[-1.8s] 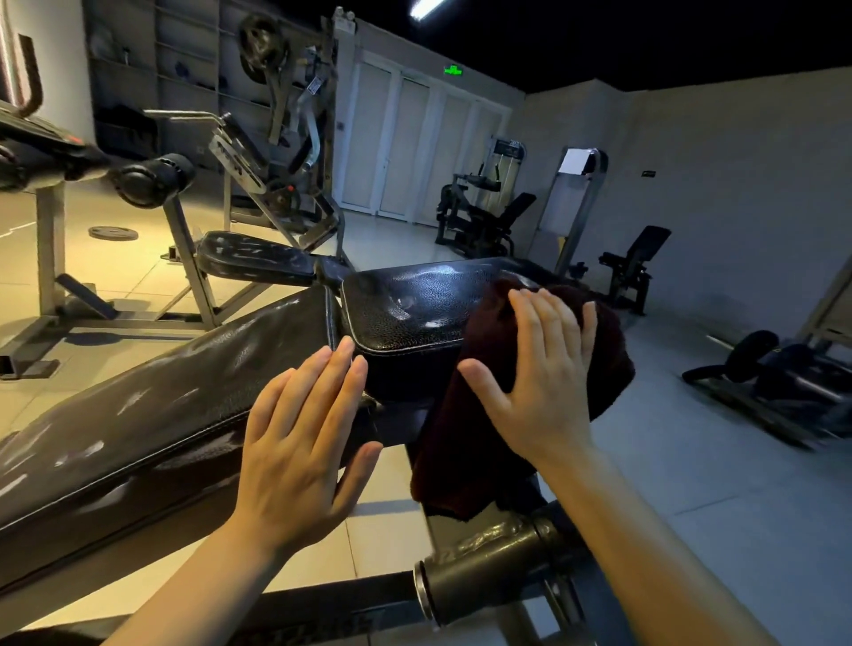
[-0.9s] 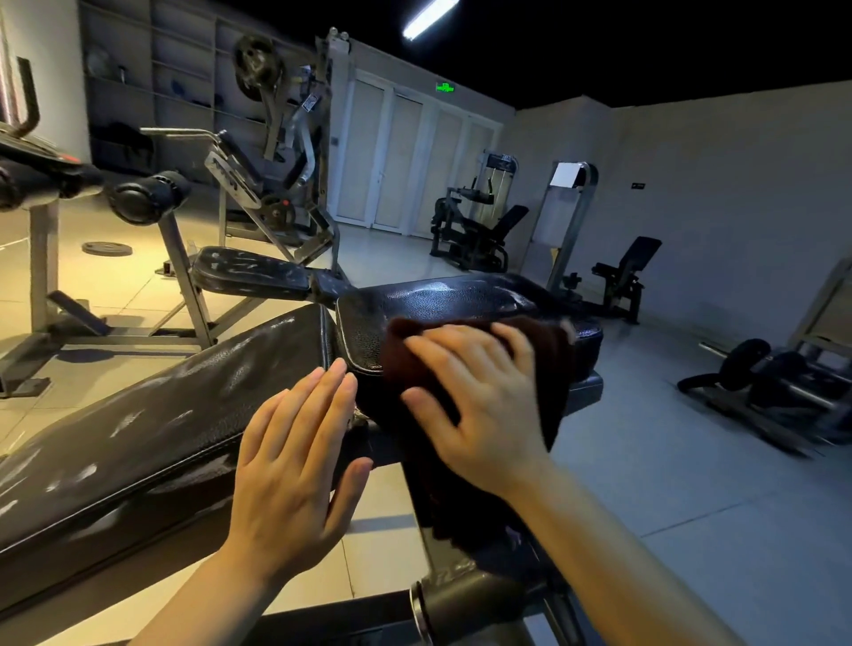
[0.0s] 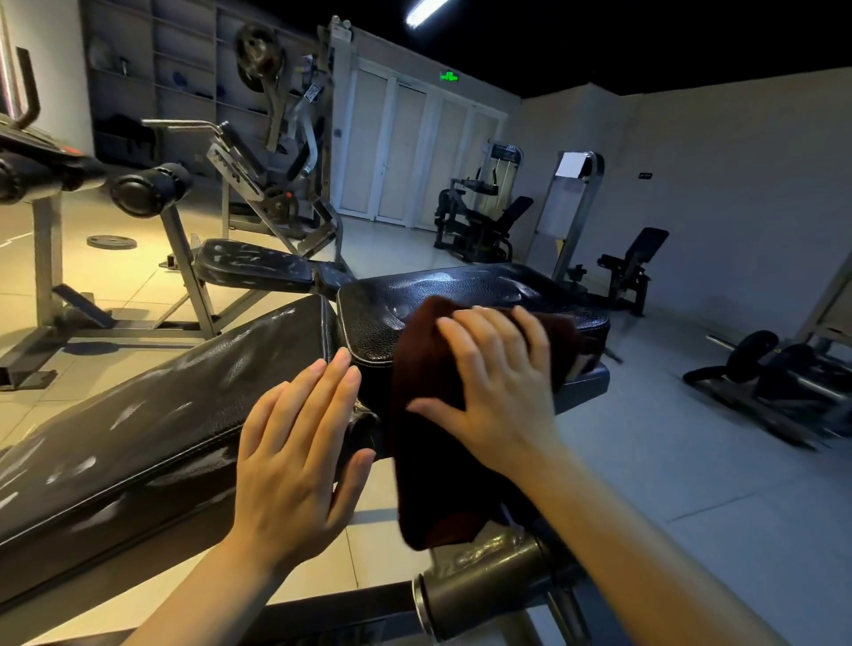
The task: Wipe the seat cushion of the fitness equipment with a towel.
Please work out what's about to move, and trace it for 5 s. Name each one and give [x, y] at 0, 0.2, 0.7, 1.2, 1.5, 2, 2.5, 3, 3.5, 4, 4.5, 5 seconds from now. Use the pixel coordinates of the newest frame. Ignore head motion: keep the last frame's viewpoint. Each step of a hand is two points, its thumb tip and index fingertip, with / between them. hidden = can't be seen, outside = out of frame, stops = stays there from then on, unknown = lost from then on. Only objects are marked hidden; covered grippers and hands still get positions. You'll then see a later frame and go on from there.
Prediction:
dark red-brown towel: [473, 413] [430, 418] [537, 403] [480, 412] [475, 398] [549, 373] [537, 399] [549, 416] [556, 386] [522, 401] [533, 395] [464, 420]
left hand: [371, 431]/[352, 361] [366, 434]/[345, 361] [369, 431]/[349, 359] [369, 429]/[349, 358] [367, 429]/[347, 360] [368, 431]/[348, 358] [365, 432]/[347, 358] [366, 431]/[349, 362] [365, 429]/[346, 359] [359, 431]/[344, 360] [367, 430]/[354, 363] [389, 452]/[353, 385]
right hand: [408, 383]/[449, 312] [366, 387]/[388, 322] [552, 336]/[569, 296] [391, 363]/[414, 295] [426, 324]/[447, 269] [538, 280]/[558, 253] [480, 355]/[519, 290] [559, 318]/[557, 296] [453, 320]/[442, 310] [515, 334]/[524, 301] [515, 309]/[512, 296] [416, 344]/[413, 324]

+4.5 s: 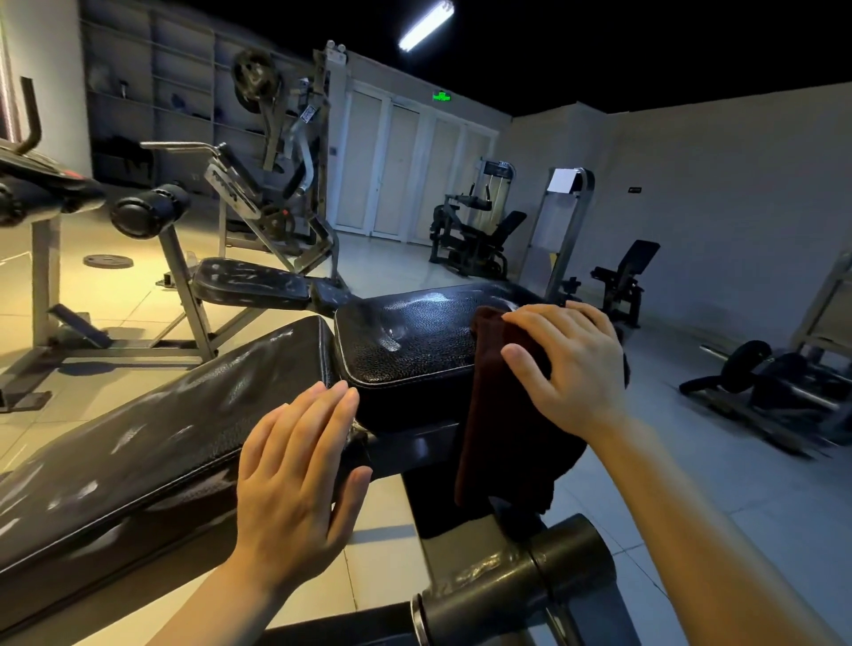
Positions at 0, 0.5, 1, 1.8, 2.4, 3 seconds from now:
dark red-brown towel: [526, 413] [458, 439] [248, 603] outside outside [26, 645]
left hand: [364, 451]/[351, 385] [386, 473]/[350, 407] [192, 589]/[194, 573] outside outside outside
right hand: [506, 331]/[503, 316] [411, 366]/[408, 347] [284, 459]/[314, 379] [133, 617]/[154, 579] [248, 590]/[213, 601] [233, 510]/[209, 497]

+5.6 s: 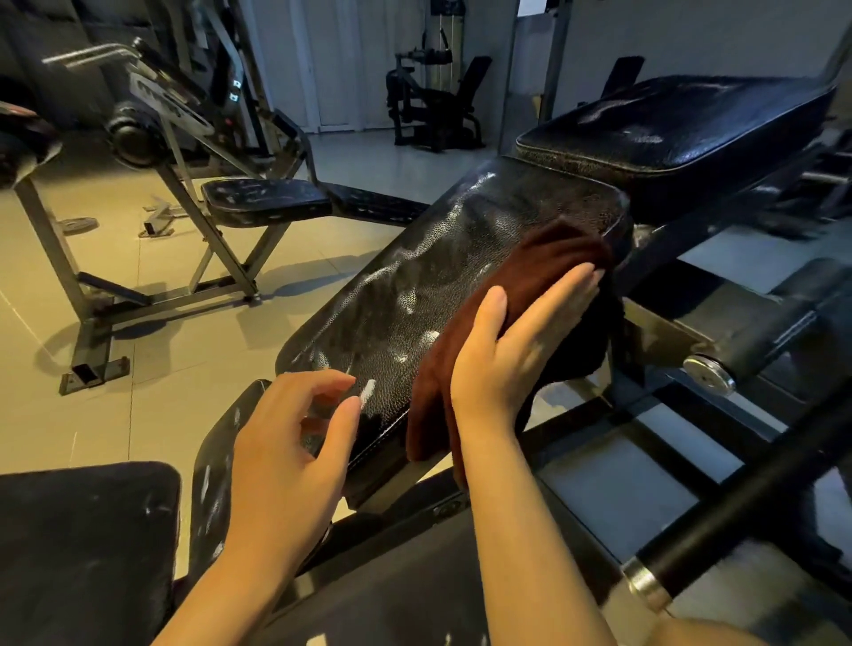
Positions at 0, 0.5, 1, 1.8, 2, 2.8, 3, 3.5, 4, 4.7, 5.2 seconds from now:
dark red-brown towel: hidden hidden [419, 428] [429, 402] [455, 383] [379, 443] [428, 402] [506, 334] [419, 409] [397, 434] [532, 309]
left hand: [355, 402]/[361, 386] [390, 448]/[367, 378] [349, 475]/[311, 367] [350, 487]/[312, 378] [350, 483]/[306, 375] [285, 455]/[269, 387] [299, 472]/[280, 389] [297, 491]/[266, 381] [324, 514]/[287, 386] [320, 498]/[264, 381] [333, 481]/[300, 382]

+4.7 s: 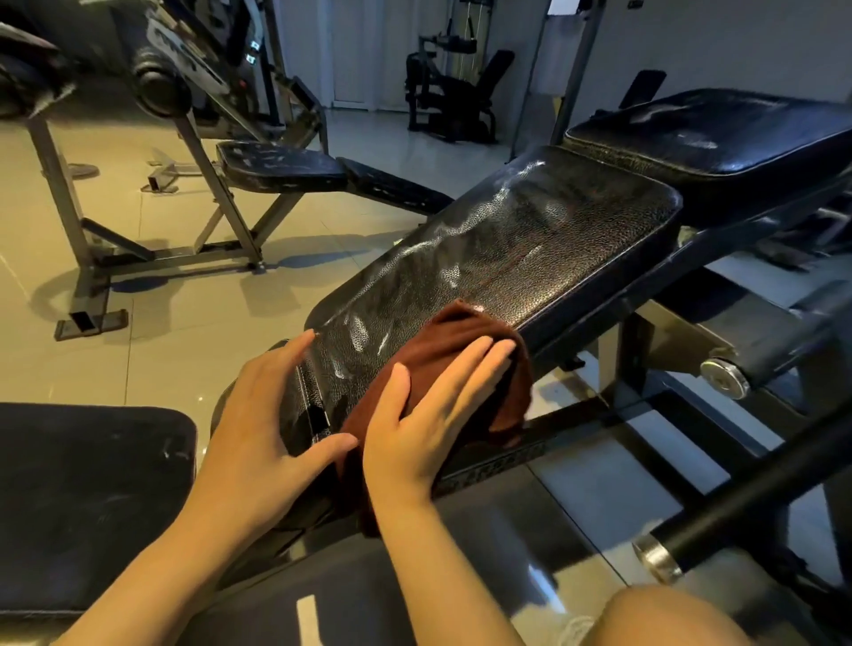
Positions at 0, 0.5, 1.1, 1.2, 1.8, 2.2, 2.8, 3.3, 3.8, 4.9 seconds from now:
dark red-brown towel: [437, 400] [573, 295] [517, 349] [482, 365] [588, 290] [525, 328] [516, 321] [588, 258] [428, 385] [533, 321]
left hand: [366, 450]/[326, 331] [377, 436]/[345, 341] [379, 445]/[350, 352] [370, 450]/[348, 356] [368, 426]/[330, 345] [414, 389]/[376, 325] [369, 404]/[351, 329] [352, 396]/[327, 332] [380, 443]/[325, 351] [288, 411]/[287, 368]
right hand: [406, 359]/[487, 336] [596, 228]/[680, 202] [449, 333]/[489, 283] [408, 368]/[447, 319] [516, 262]/[532, 214] [476, 328]/[499, 280] [468, 343]/[478, 295] [542, 221]/[556, 178] [403, 393]/[403, 357] [481, 294]/[508, 267]

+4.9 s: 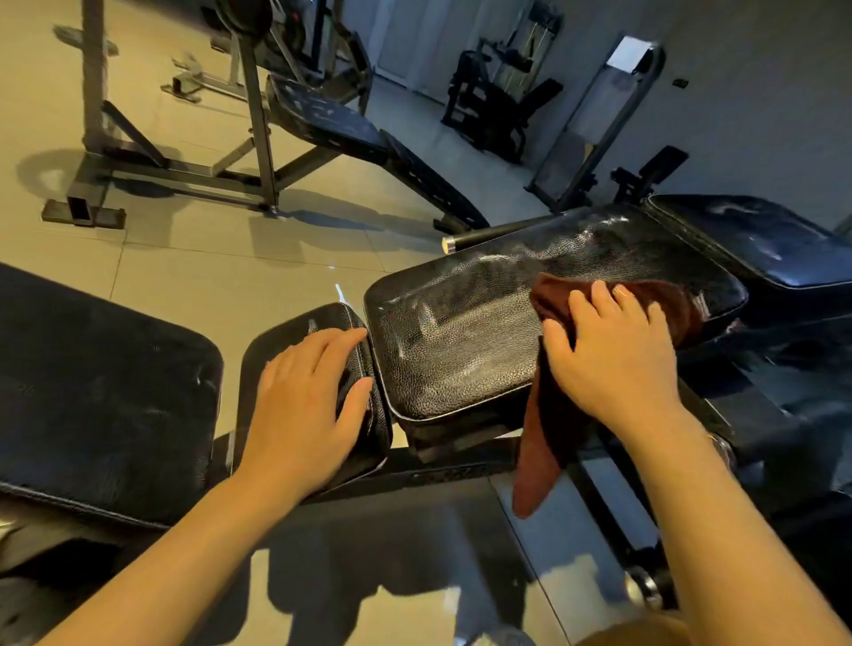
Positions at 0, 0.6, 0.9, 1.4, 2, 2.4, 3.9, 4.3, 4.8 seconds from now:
dark red-brown towel: [592, 360] [504, 383] [605, 346] [541, 370] [509, 378] [483, 382] [489, 399] [507, 390] [513, 445]
left hand: [365, 378]/[361, 336] [369, 358]/[368, 328] [369, 354]/[371, 325] [414, 368]/[403, 333] [401, 364]/[398, 334] [405, 395]/[386, 348] [424, 411]/[420, 354] [489, 435]/[489, 377] [429, 412]/[432, 395]
right hand: [558, 323]/[578, 304] [482, 380]/[479, 360] [533, 323]/[544, 297] [520, 346]/[534, 316] [447, 373]/[454, 346] [508, 326]/[509, 315] [447, 387]/[445, 365] [544, 330]/[536, 330] [599, 398]/[606, 409]

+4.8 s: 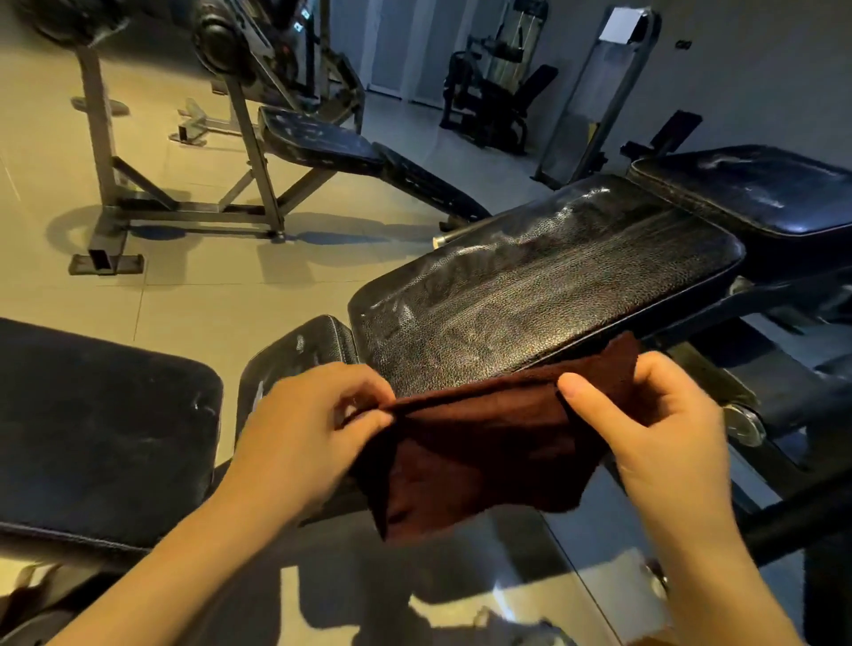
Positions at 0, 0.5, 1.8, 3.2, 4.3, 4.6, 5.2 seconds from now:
dark red-brown towel: [486, 440] [484, 423] [561, 352] [684, 307] [668, 454] [631, 470] [585, 389]
left hand: [398, 414]/[400, 396] [427, 377]/[400, 359] [604, 308]/[538, 241] [751, 258]/[698, 195] [643, 429]/[671, 375] [557, 492]/[537, 469] [515, 282]/[510, 258]
right hand: [565, 379]/[585, 391] [567, 403]/[632, 456] [663, 351]/[678, 399] [780, 336]/[749, 361] [749, 378]/[749, 424] [719, 379]/[715, 414] [716, 356]/[711, 405]

